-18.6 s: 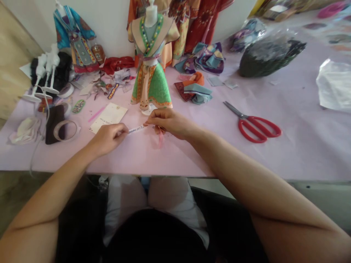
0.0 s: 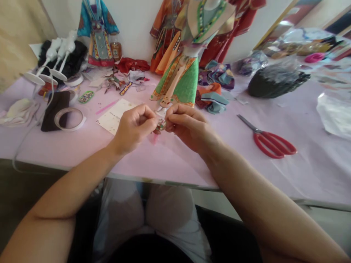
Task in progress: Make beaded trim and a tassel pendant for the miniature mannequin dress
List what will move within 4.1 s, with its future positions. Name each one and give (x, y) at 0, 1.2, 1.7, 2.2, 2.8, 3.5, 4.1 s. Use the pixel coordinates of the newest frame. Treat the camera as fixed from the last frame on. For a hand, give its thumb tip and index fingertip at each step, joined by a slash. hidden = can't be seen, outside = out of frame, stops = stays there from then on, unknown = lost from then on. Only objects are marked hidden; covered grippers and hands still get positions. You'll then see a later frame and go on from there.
round ornament pendant with pink tassel: (161, 126) (164, 122) (164, 123) (162, 124) (163, 122) (168, 118) (168, 134)
left hand: (159, 120)/(153, 123) (169, 114)/(155, 119) (167, 115)/(156, 119) (163, 116)/(154, 120) (161, 116)/(154, 120) (149, 104)/(149, 111) (140, 129)/(140, 129)
right hand: (165, 116)/(169, 118) (160, 118)/(164, 118) (162, 115)/(165, 118) (162, 116)/(168, 120) (162, 116)/(168, 121) (169, 113)/(177, 115) (166, 125)/(175, 130)

